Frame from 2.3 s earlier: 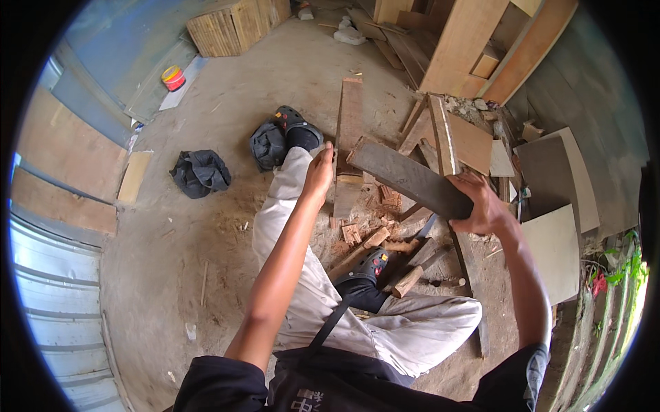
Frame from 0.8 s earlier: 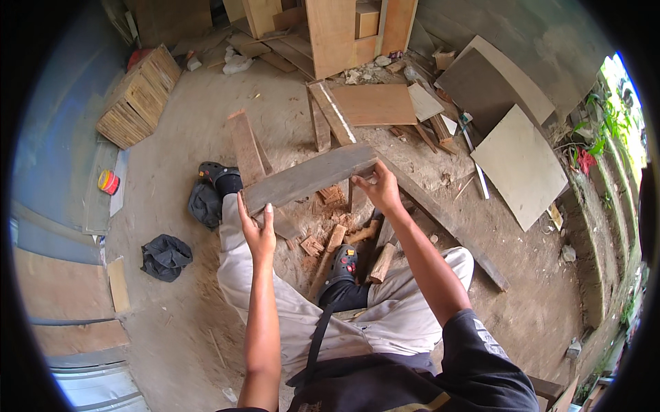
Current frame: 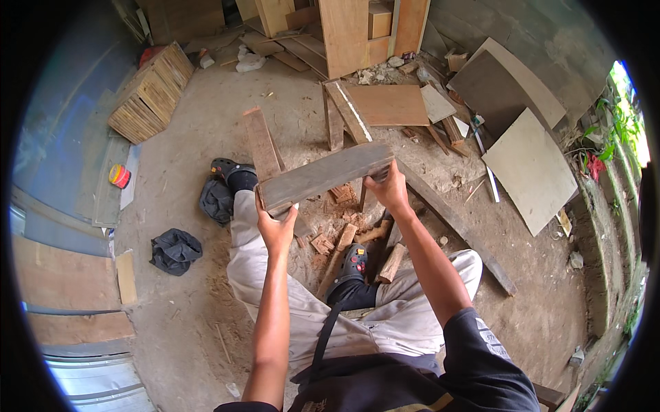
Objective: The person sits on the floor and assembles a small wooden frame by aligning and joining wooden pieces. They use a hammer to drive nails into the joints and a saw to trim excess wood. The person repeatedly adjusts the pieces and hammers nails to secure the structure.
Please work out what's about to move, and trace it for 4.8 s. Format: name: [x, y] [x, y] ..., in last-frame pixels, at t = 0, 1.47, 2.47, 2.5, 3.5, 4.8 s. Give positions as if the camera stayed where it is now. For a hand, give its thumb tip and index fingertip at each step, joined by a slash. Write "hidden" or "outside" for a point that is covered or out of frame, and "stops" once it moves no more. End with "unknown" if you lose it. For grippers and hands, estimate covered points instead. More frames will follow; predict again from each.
left hand: [296, 205]/[260, 186] [303, 188]/[276, 163] [307, 202]/[285, 171] [307, 202]/[285, 171] [309, 197]/[286, 166] [242, 195]/[265, 183]
right hand: [365, 178]/[381, 163] [374, 175]/[395, 151] [370, 177]/[386, 162] [369, 177]/[387, 161] [369, 175]/[388, 152] [383, 144]/[384, 138]

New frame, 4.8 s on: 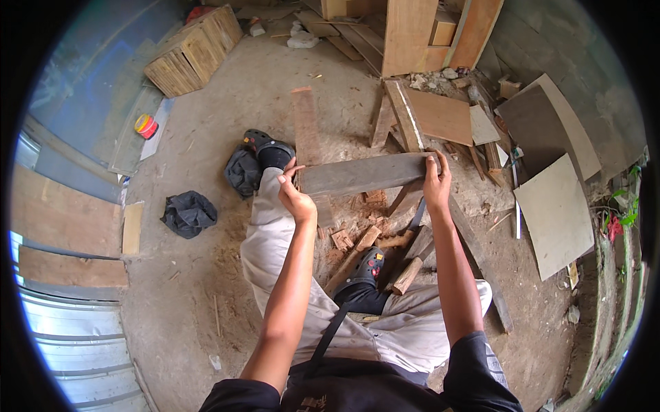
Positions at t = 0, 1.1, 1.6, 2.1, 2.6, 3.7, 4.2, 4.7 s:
left hand: [277, 176]/[303, 167] [318, 153]/[304, 155] [316, 155]/[301, 156] [379, 175]/[361, 141] [420, 182]/[418, 146] [419, 183]/[416, 148] [418, 184]/[416, 149] [411, 157]/[399, 128]
right hand: [430, 157]/[432, 150] [421, 144]/[421, 151] [419, 141]/[423, 149] [434, 163]/[436, 148] [403, 189]/[424, 167] [402, 190]/[422, 167] [402, 189]/[422, 166] [422, 190]/[444, 164]

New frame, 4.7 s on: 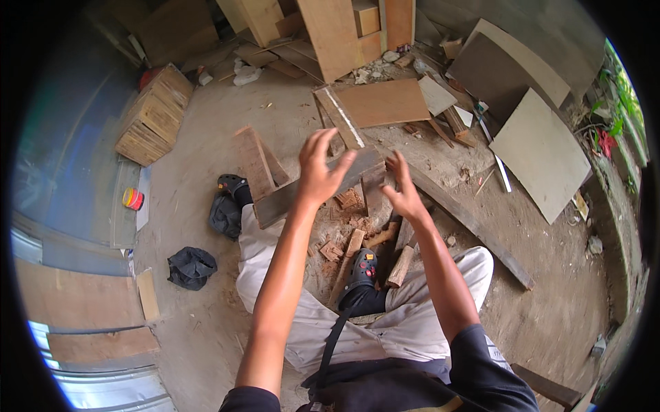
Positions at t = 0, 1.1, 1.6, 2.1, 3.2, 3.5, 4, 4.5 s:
left hand: [350, 156]/[331, 133] [272, 181]/[266, 184] [271, 184]/[267, 185] [273, 182]/[267, 183] [299, 218]/[280, 187] [299, 218]/[280, 186] [294, 221]/[272, 184] [279, 227]/[257, 198]
right hand: [380, 182]/[395, 148] [354, 137]/[368, 123] [355, 141]/[368, 123] [351, 136]/[365, 123] [355, 193]/[346, 151] [357, 191]/[346, 151] [367, 181]/[350, 139] [387, 176]/[373, 136]

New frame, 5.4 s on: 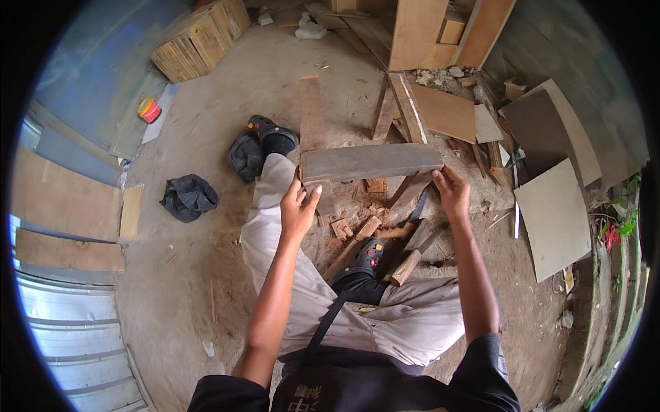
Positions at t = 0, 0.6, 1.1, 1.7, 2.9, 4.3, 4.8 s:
left hand: [321, 191]/[306, 170] [315, 190]/[311, 181] [315, 193]/[307, 173] [332, 187]/[300, 161] [330, 188]/[300, 161] [304, 154]/[309, 148] [303, 154]/[308, 149]
right hand: [434, 173]/[441, 164] [420, 173]/[437, 163] [416, 172]/[437, 165] [428, 177]/[446, 154] [414, 179]/[445, 153] [441, 153]/[436, 155] [440, 152]/[438, 153]

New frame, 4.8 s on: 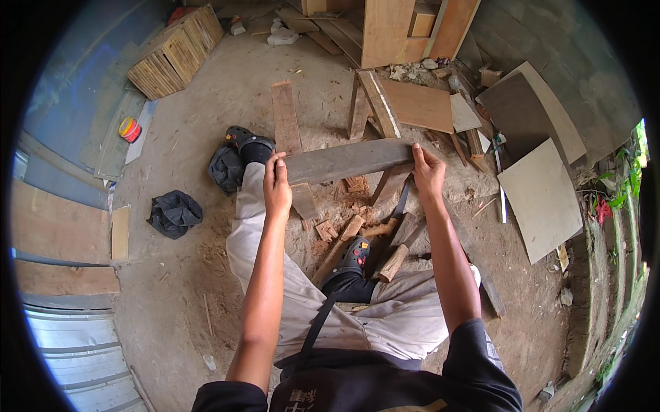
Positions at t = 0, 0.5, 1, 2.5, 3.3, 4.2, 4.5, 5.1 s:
black plastic bag: [225, 169] [225, 169] [225, 169] [225, 169] [257, 206] [257, 221] [257, 217] [269, 223]
left hand: [279, 160]/[284, 155] [273, 161]/[270, 154] [312, 243]/[303, 235] [261, 202]/[244, 194] [269, 233]/[261, 229] [265, 241]/[261, 245] [265, 235]/[261, 230] [269, 224]/[269, 225]
right hand: [415, 145]/[415, 146] [427, 150]/[426, 147] [386, 257]/[413, 246] [316, 263]/[317, 260] [302, 270]/[304, 264] [299, 265]/[299, 253] [272, 237]/[267, 229] [291, 237]/[290, 221]

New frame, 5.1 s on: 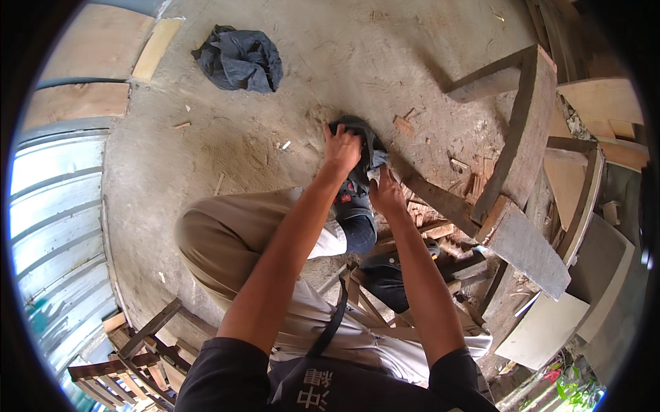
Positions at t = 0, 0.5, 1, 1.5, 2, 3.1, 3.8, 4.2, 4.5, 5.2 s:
black plastic bag: [361, 149] [359, 153] [370, 173] [370, 173] [370, 173] hidden hidden hidden hidden hidden
small metal nail: hidden hidden [365, 156] [432, 265] [544, 319] [564, 258] [563, 250] [564, 249] [564, 252] [564, 256]
claw hammer with wooden handle: hidden hidden hidden hidden hidden [492, 291] [476, 308] [474, 302] [477, 305] [588, 311]
left hand: [355, 144]/[355, 143] [349, 144]/[353, 135] [360, 159]/[364, 152] [425, 274]/[430, 271] [540, 323]/[543, 316] [563, 263]/[561, 258] [562, 255]/[561, 250] [564, 253]/[564, 246] [564, 257]/[563, 247] [563, 263]/[563, 251]
right hand: [372, 181]/[383, 162] [387, 230]/[402, 210] [419, 260]/[425, 248] [467, 287]/[471, 289] [458, 289]/[461, 285] [487, 298]/[484, 298] [476, 303]/[464, 307] [473, 297]/[460, 301] [475, 300]/[466, 303] [573, 321]/[566, 317]

